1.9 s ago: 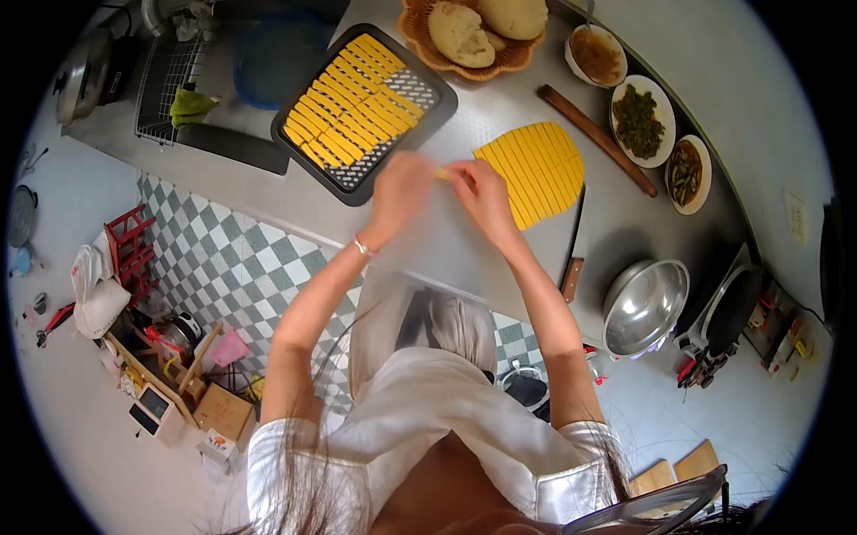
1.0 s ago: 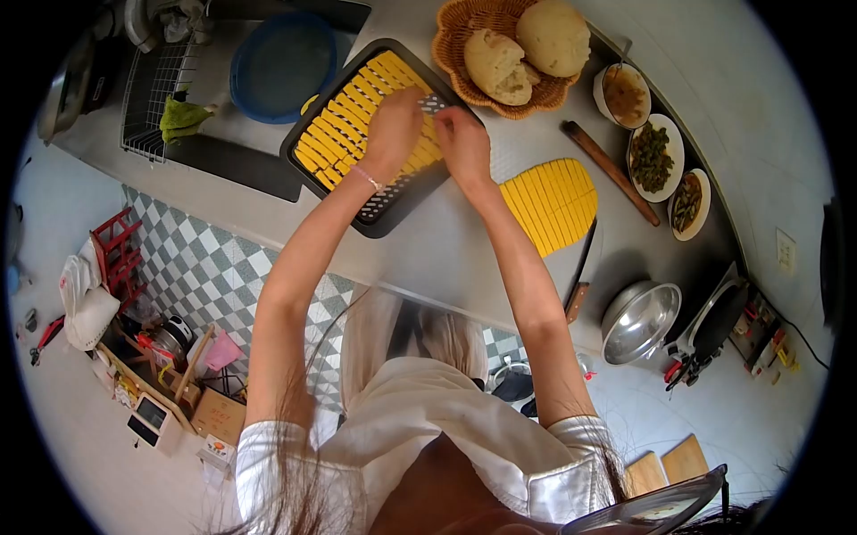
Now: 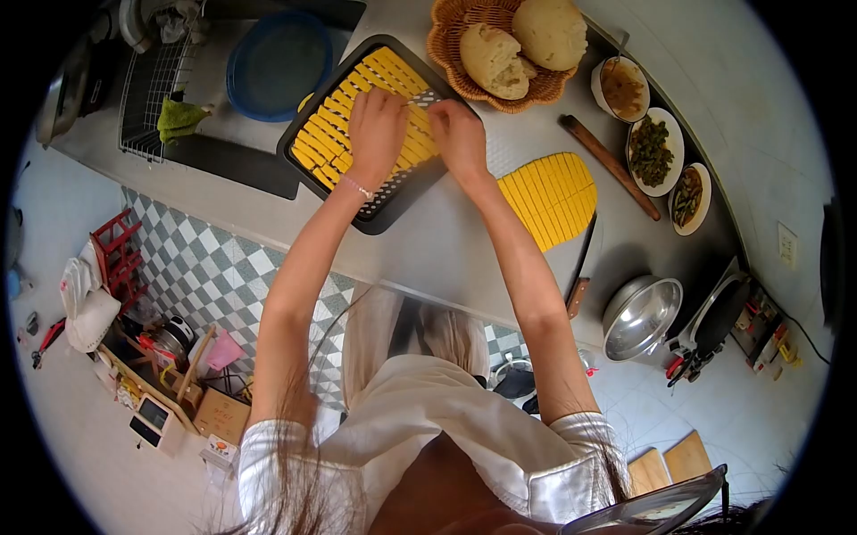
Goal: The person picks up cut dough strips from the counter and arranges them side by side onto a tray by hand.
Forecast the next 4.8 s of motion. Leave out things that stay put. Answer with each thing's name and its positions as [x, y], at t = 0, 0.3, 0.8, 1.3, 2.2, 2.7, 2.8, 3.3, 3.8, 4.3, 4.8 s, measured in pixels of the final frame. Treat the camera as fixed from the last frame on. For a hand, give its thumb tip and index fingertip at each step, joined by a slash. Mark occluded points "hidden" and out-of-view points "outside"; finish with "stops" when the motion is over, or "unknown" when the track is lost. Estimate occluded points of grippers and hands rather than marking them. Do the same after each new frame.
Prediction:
yellow dough strip: hidden hidden hidden hidden [517, 243] [522, 250] [523, 251] [526, 256] [519, 261] [436, 108] [433, 108]
left hand: [404, 109]/[402, 101] [408, 106]/[407, 101] [406, 101]/[407, 93] [407, 130]/[422, 113] [440, 151]/[459, 136] [505, 247]/[507, 232] [508, 244]/[509, 233] [508, 270]/[516, 265] [509, 263]/[508, 256] [423, 101]/[421, 95] [421, 98]/[422, 91]
right hand: [432, 116]/[433, 111] [432, 116]/[433, 111] [430, 115]/[432, 110] [439, 110]/[438, 106] [546, 217]/[540, 210] [532, 281]/[530, 276] [538, 282]/[536, 277] [533, 265]/[527, 252] [519, 267]/[516, 256] [451, 118]/[450, 111] [446, 114]/[444, 108]

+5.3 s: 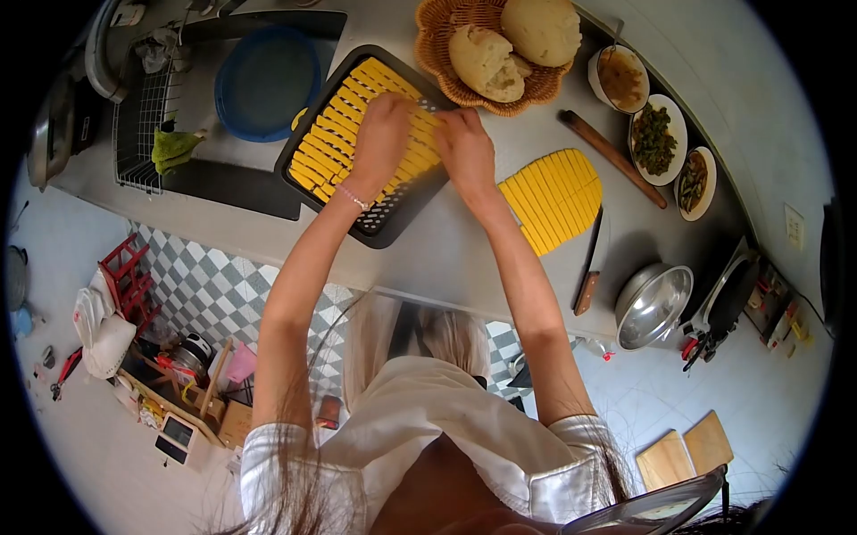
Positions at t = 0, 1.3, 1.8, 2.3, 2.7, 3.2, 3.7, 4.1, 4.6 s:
yellow dough strip: hidden [528, 235] [534, 247] [539, 258] [542, 267] [486, 202] [443, 115] stops
left hand: [402, 116]/[413, 101] [448, 184]/[460, 170] [523, 247]/[523, 229] [522, 250]/[524, 245] [537, 280]/[541, 274] [467, 194]/[466, 187] [423, 101]/[420, 94] stops
right hand: [438, 131]/[440, 117] [538, 237]/[537, 230] [556, 282]/[554, 275] [559, 274]/[561, 262] [539, 264]/[539, 253] [495, 214]/[494, 196] [455, 127]/[459, 117] [451, 132]/[455, 117] [458, 135]/[461, 117]

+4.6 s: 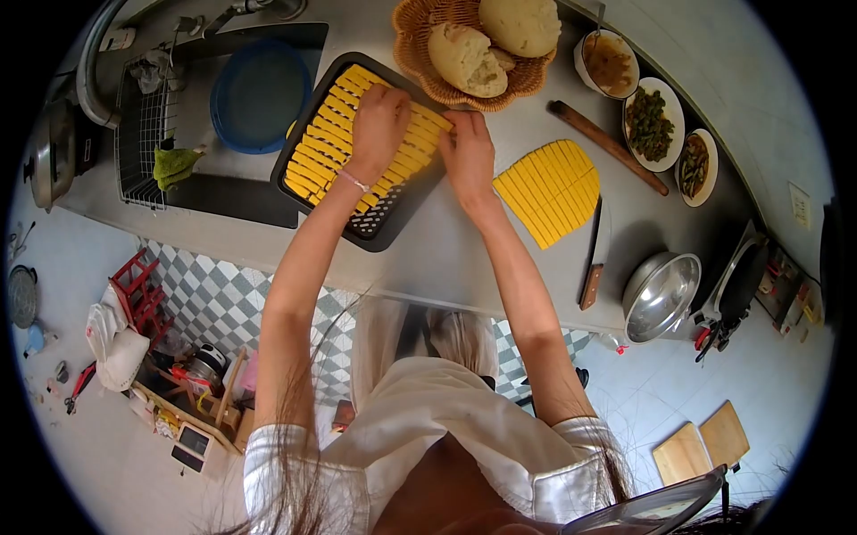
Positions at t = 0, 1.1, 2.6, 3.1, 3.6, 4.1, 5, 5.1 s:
left hand: [403, 104]/[404, 97] [391, 141]/[400, 132] [404, 146]/[417, 136] [404, 149]/[422, 137] [406, 149]/[424, 138] [410, 139]/[423, 129] stops
right hand: [445, 134]/[447, 116] [461, 145]/[462, 135] [430, 161]/[437, 150] [430, 161]/[436, 147] [430, 163]/[436, 149] [437, 158]/[445, 144] stops

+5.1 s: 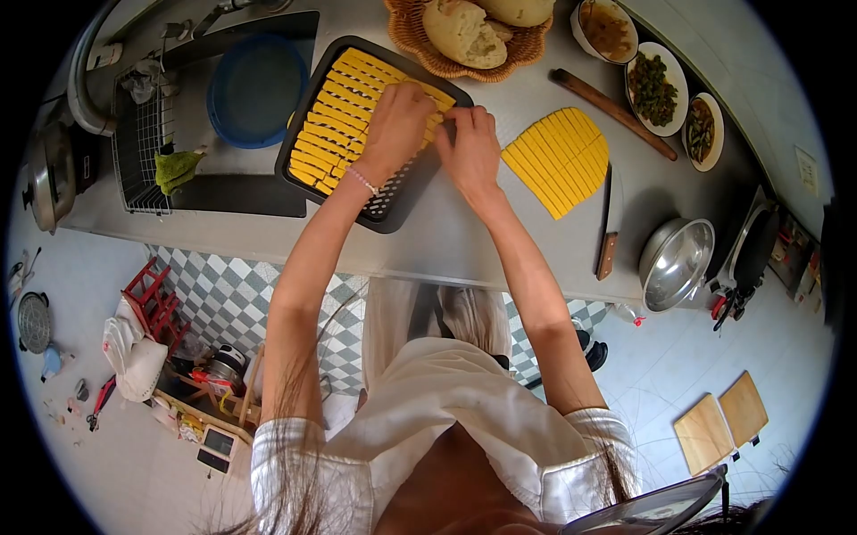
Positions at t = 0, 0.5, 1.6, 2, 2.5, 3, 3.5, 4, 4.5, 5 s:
left hand: [416, 117]/[432, 105] [418, 109]/[434, 96] [426, 113]/[443, 101] [428, 113]/[447, 102] [408, 111]/[426, 96] [416, 109]/[440, 88] [429, 109]/[438, 94] [422, 101]/[437, 93] stops
right hand: [441, 131]/[450, 114] [442, 128]/[455, 112] [447, 126]/[459, 105] [450, 128]/[460, 109] [443, 128]/[454, 112] [442, 124]/[455, 102] [444, 121]/[454, 104] [450, 107]/[453, 104] [450, 103]/[454, 103] [458, 117]/[458, 103]

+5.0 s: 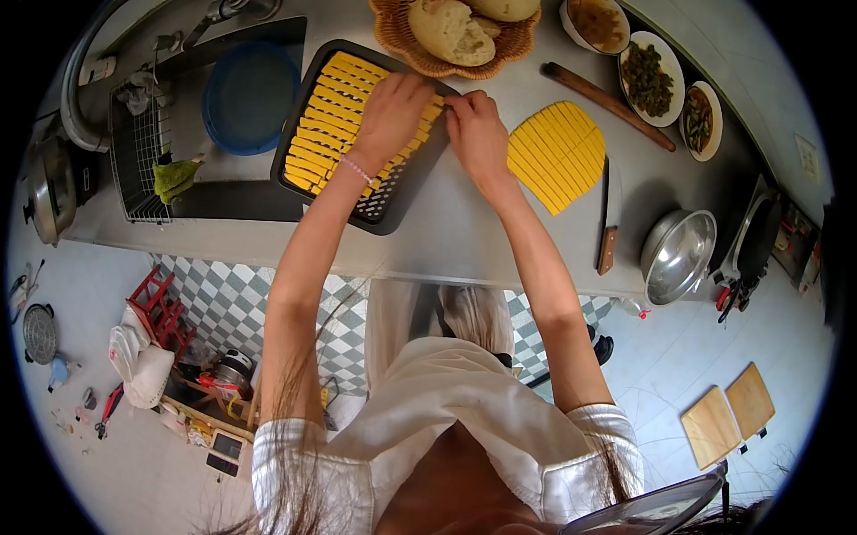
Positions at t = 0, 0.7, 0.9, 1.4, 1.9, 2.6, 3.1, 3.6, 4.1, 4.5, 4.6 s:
left hand: [414, 103]/[431, 89] [352, 210]/[359, 198] [371, 252]/[375, 242] [440, 258]/[440, 253] [492, 163]/[485, 140] [480, 219]/[480, 202] [425, 295]/[425, 287] [416, 312]/[415, 303] [413, 311]/[413, 304] [415, 307]/[414, 298] [417, 306]/[418, 297]
right hand: [449, 116]/[448, 102] [450, 122]/[447, 104] [467, 180]/[462, 167] [528, 273]/[522, 266] [556, 269]/[553, 262] [601, 131]/[599, 126] [584, 109]/[580, 105] [579, 105]/[580, 100] [582, 102]/[583, 98] [580, 103]/[577, 95] [581, 105]/[576, 96]

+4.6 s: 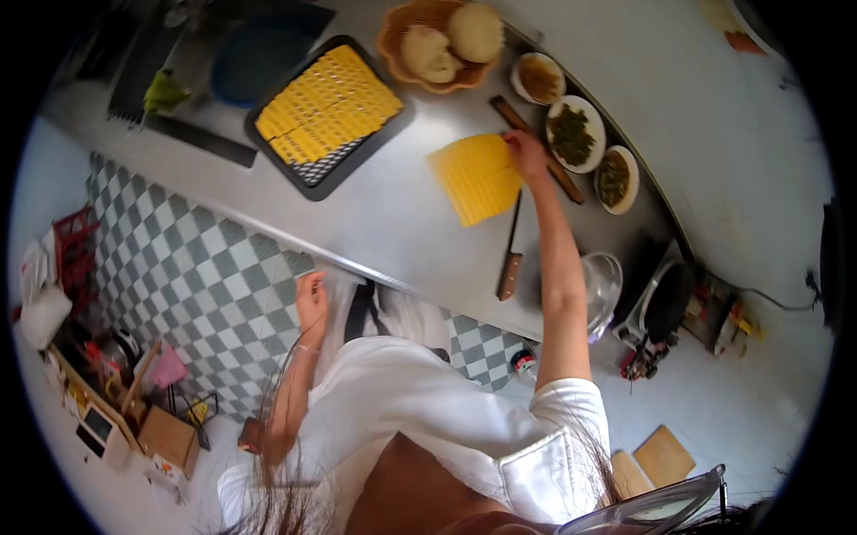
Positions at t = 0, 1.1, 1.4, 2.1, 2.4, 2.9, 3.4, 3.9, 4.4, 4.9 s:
short yellow dough strip: hidden [505, 145] [513, 154] [354, 196] [302, 192] [299, 173] stops
left hand: [320, 284]/[323, 276] [331, 279]/[335, 272] [333, 279]/[336, 271] [345, 209]/[344, 193] [290, 194]/[292, 184] [289, 168]/[287, 164] [290, 166]/[288, 162] [292, 168]/[288, 159] [303, 197]/[310, 179] [358, 228]/[368, 215]
right hand: [509, 143]/[506, 136] [502, 143]/[504, 139] [515, 147]/[514, 143] [363, 187]/[362, 183] [314, 193]/[316, 187] [309, 183]/[310, 178] [309, 185]/[310, 178] [312, 185]/[313, 178] [474, 215]/[474, 212] [520, 169]/[518, 159]

